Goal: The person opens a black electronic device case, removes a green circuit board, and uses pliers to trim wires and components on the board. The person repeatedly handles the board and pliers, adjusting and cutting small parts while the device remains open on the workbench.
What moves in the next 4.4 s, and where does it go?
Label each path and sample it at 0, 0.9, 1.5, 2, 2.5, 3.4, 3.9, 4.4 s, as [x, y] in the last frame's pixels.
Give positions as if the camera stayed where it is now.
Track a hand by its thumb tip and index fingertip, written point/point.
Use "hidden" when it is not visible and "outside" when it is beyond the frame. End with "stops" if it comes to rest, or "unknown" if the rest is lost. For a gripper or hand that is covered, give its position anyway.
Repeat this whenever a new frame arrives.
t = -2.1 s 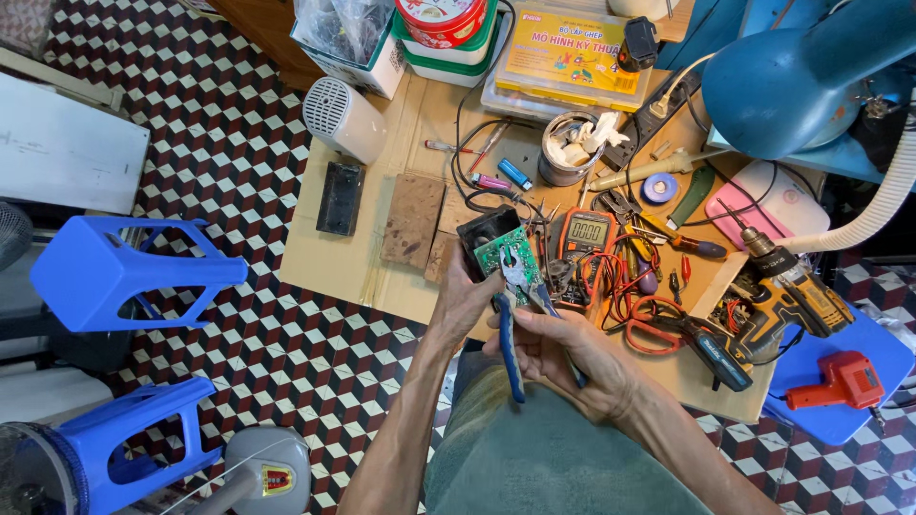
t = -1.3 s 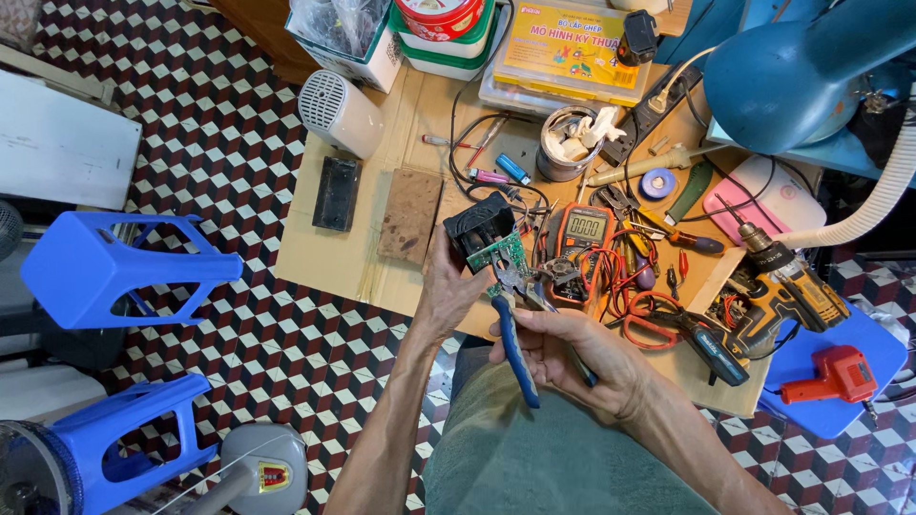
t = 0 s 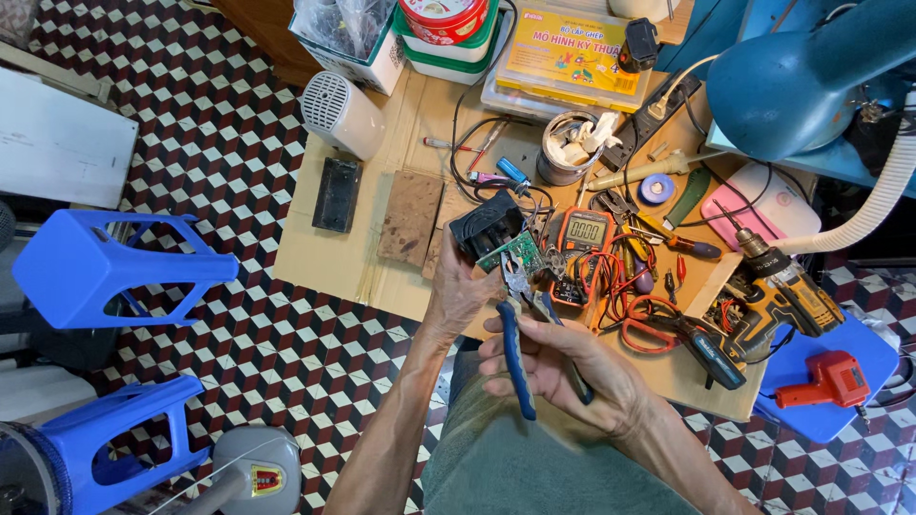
black device case with green circuit board: [497, 239] [501, 242] [500, 259] [483, 260] [455, 230] [277, 161] [369, 199] [404, 204]
blue-handled combination pliers: [525, 305] [534, 308] [578, 308] [568, 295] [556, 315] [456, 240] stops
left hand: [513, 264]/[484, 218] [514, 273]/[488, 219] [513, 257]/[491, 225] [500, 252]/[473, 217] [460, 212]/[460, 200] [214, 119]/[284, 120] [355, 151]/[391, 170] [405, 159]/[426, 179]
right hand: [528, 318]/[497, 329] [536, 316]/[524, 344] [565, 326]/[561, 347] [554, 315]/[558, 319] [534, 320]/[539, 331] [465, 266]/[483, 258] [541, 338]/[545, 338] [608, 350]/[608, 351]

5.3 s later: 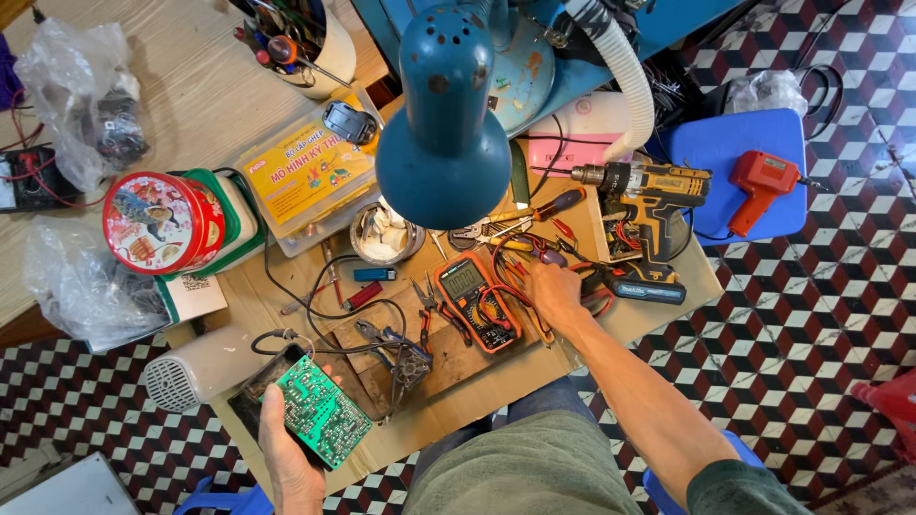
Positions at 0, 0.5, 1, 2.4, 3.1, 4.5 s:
black device case with green circuit board: [313, 409] [319, 407] [316, 414] [350, 387] [351, 398] [424, 332]
orange-handled knife: [540, 323] [540, 323] [540, 323] [540, 323] [540, 323] [482, 337]
left hand: [272, 385]/[308, 365] [283, 394]/[290, 375] [285, 402]/[293, 387] [331, 375]/[326, 351] [329, 386]/[329, 358] [430, 313]/[441, 300]
right hand: [530, 276]/[539, 281] [434, 228]/[436, 228] [425, 210]/[428, 210] [604, 340]/[616, 318] [532, 350]/[541, 329] [496, 358]/[485, 346]

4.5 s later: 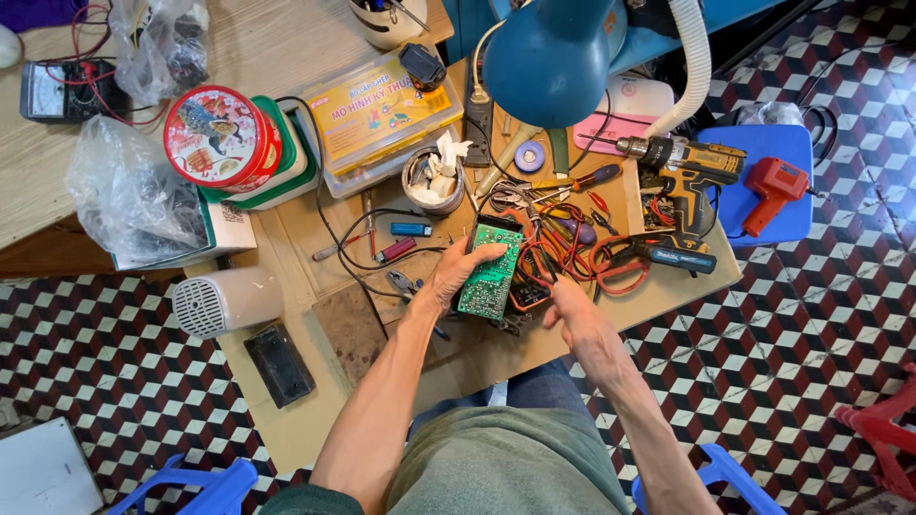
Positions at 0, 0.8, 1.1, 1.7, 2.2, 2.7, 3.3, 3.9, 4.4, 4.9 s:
black device case with green circuit board: [490, 269] [479, 248] [478, 240] [478, 237] [479, 230] [469, 233] [472, 252] stops
orange-handled knife: [550, 275] [521, 219] [526, 220] [541, 226] [542, 226] [515, 239] [508, 226] [506, 232] stops
left hand: [502, 247]/[505, 244] [489, 224]/[478, 210] [495, 226]/[472, 205] [500, 232]/[473, 206] [500, 238]/[470, 201] [489, 227]/[455, 218] [474, 226]/[471, 216] [486, 234]/[478, 219] [485, 229]/[475, 216] [483, 224]/[474, 213]
right hand: [564, 293]/[547, 287] [521, 228]/[517, 208] [525, 228]/[517, 210] [529, 233]/[517, 215] [534, 238]/[519, 218] [510, 246]/[507, 223] [515, 240]/[503, 209] [510, 245]/[504, 215] [504, 243]/[500, 212] [499, 243]/[499, 213]

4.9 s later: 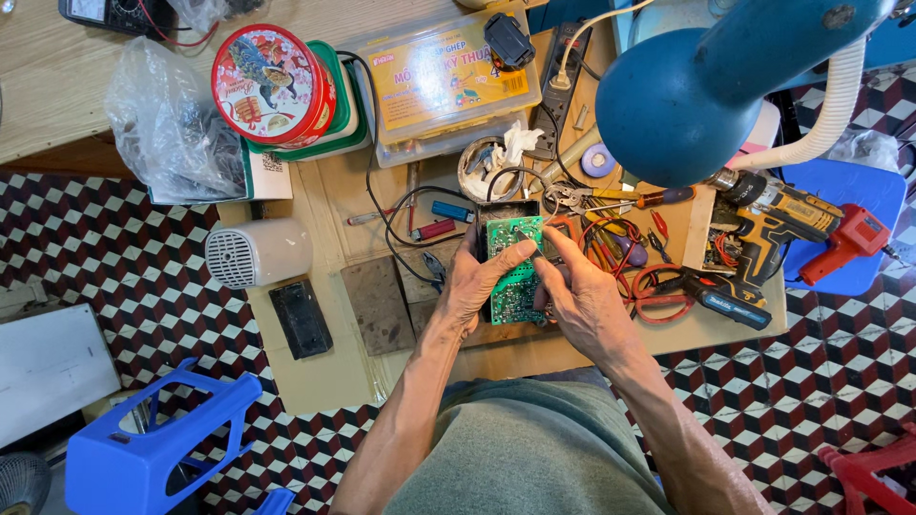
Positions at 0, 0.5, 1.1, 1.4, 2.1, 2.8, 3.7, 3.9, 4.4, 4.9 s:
black device case with green circuit board: [514, 266] [519, 266] [518, 268] [516, 268] [502, 267] [408, 274] [374, 353] [372, 351] [410, 324] [455, 324]
red and black needle-nose pliers: hidden hidden hidden hidden hidden [497, 276] [485, 270] [481, 299] [354, 467] [391, 428]
orange-handled knife: [545, 253] hidden hidden hidden [633, 248] [629, 257] [632, 282] stops
left hand: [527, 247]/[516, 222] [536, 247]/[517, 217] [539, 244]/[529, 231] [537, 243]/[521, 233] [484, 232]/[505, 232] [356, 239]/[434, 226] [333, 335]/[373, 316] [331, 330]/[382, 306] [324, 295]/[406, 259] [384, 292]/[446, 258]
right hand: [540, 267]/[545, 229] [543, 262]/[549, 240] [546, 257]/[550, 261] [544, 257]/[551, 267] [632, 261]/[620, 264] [613, 290]/[620, 268] [499, 276]/[517, 254] [501, 277]/[510, 258] [422, 412]/[398, 413] [435, 383]/[412, 377]

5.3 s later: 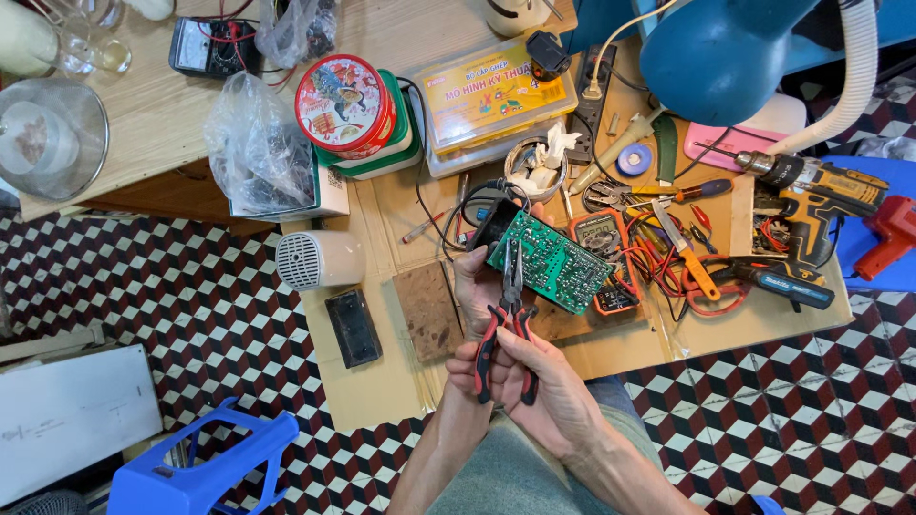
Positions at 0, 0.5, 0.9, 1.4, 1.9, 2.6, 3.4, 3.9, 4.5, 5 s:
black device case with green circuit board: [545, 257] [556, 264] [564, 275] [567, 289] [560, 294] [560, 302] [558, 310] [564, 293] [563, 252] [562, 249]
red and black needle-nose pliers: [510, 312] [513, 336] [521, 337] [532, 351] [550, 359] [545, 360] [559, 360] [564, 327] [556, 250] [560, 222]
left hand: [490, 317]/[522, 299] [475, 241]/[519, 211] [497, 253]/[515, 216] [493, 251]/[532, 217] [508, 244]/[545, 222] [506, 248]/[546, 230] [521, 248]/[562, 241] [515, 243]/[544, 237] [502, 220]/[525, 206] [508, 205]/[543, 201]
right hand: [511, 332]/[487, 331] [501, 343]/[484, 359] [513, 348]/[493, 376] [528, 363]/[511, 396] [547, 360]/[513, 390] [538, 363]/[508, 384] [543, 370]/[516, 387] [546, 342]/[522, 364] [541, 302]/[518, 323] [548, 290]/[533, 316]

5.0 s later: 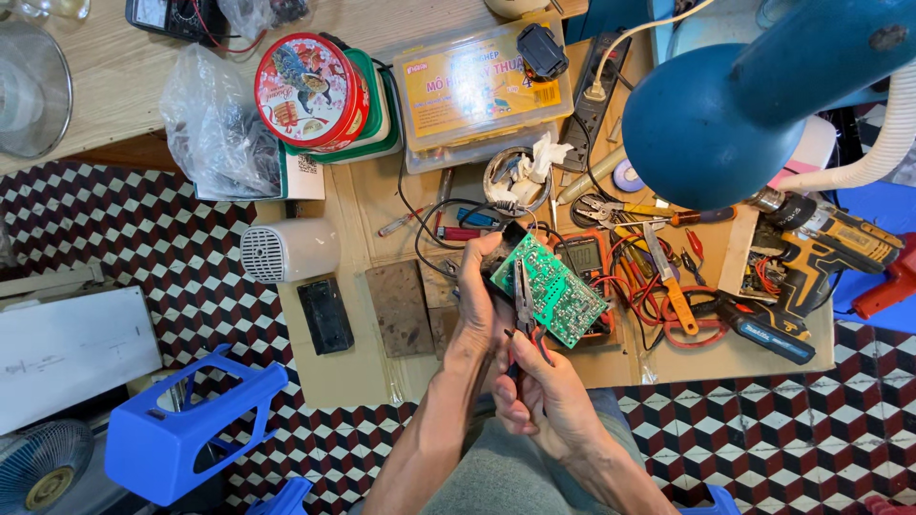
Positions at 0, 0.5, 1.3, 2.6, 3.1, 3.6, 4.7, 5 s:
black device case with green circuit board: [545, 288] [533, 287] [546, 270] [500, 261] [505, 268] [508, 280] [484, 287] [482, 286]
red and black needle-nose pliers: [525, 320] [535, 320] [516, 304] [583, 314] [578, 323] [576, 330] [531, 366] [523, 363]
left hand: [489, 234]/[531, 228] [500, 230]/[523, 236] [491, 223]/[536, 222] [439, 189]/[477, 193] [440, 207]/[467, 200] [481, 232]/[488, 214] [418, 269]/[445, 236] [415, 272]/[444, 236]
right hand: [524, 338]/[505, 363] [535, 333]/[517, 361] [518, 314]/[488, 327] [603, 355]/[599, 301] [598, 360]/[594, 310] [574, 352]/[588, 340] [525, 381]/[495, 381] [519, 374]/[491, 387]

